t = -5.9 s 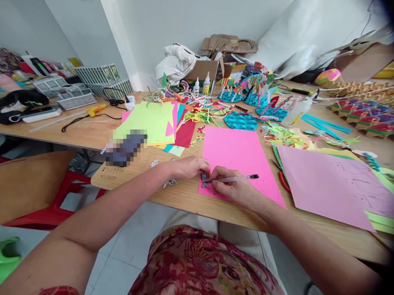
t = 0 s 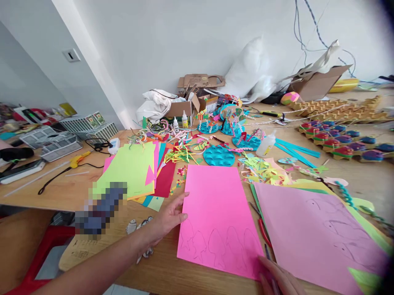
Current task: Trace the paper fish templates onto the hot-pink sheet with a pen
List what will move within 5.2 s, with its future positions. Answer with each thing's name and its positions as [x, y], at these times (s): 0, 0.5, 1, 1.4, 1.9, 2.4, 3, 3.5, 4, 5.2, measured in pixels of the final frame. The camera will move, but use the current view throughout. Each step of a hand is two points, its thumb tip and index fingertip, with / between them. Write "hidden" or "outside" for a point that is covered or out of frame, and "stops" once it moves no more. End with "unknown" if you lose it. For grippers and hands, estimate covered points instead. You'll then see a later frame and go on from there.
clear pen with black end: hidden hidden outside [362, 255] [275, 221] [284, 233] [266, 234] [270, 234] [315, 271] [253, 222]
hot-pink paper sheet: [217, 213] [220, 218] [246, 196] [233, 202] [208, 220] [212, 226] [202, 229] [196, 232] [196, 221] [196, 234]
left hand: [191, 215]/[190, 195] [202, 222]/[203, 199] [237, 198]/[231, 162] [170, 187]/[147, 160] [153, 227]/[151, 206] [157, 233]/[161, 223] [158, 229]/[162, 213] [155, 221]/[160, 208] [218, 285]/[231, 252] [214, 219]/[222, 215]

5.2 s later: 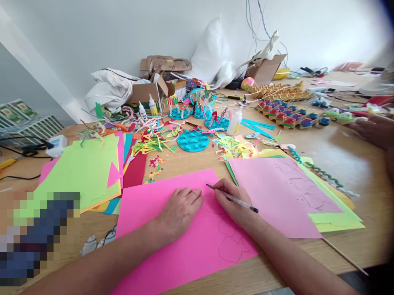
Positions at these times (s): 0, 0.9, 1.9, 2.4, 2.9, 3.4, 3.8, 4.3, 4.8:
clear pen with black end: [232, 197] [230, 201] [232, 200] [232, 201] [240, 197] stops
right hand: [217, 190]/[213, 190] [214, 192]/[211, 192] [215, 190]/[213, 191] [216, 191]/[213, 191] [223, 194]/[221, 197] [220, 197]/[220, 200] [220, 197]/[219, 200] [221, 197]/[221, 200] [224, 196]/[224, 198]

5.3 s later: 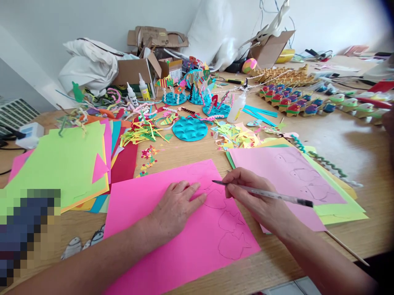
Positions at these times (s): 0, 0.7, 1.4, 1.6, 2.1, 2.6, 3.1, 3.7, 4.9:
clear pen with black end: [262, 193] [243, 192] stops
right hand: [229, 188]/[224, 187] [220, 190]/[220, 194] stops

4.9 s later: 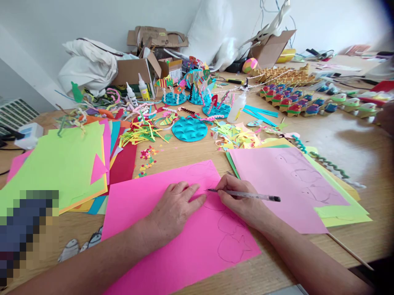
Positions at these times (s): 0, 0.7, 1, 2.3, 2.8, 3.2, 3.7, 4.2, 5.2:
clear pen with black end: [244, 194] [246, 194] [246, 195] [235, 185] stops
right hand: [221, 192]/[221, 195] [223, 192]/[224, 196] [224, 193]/[224, 197] [216, 181]/[211, 182] stops

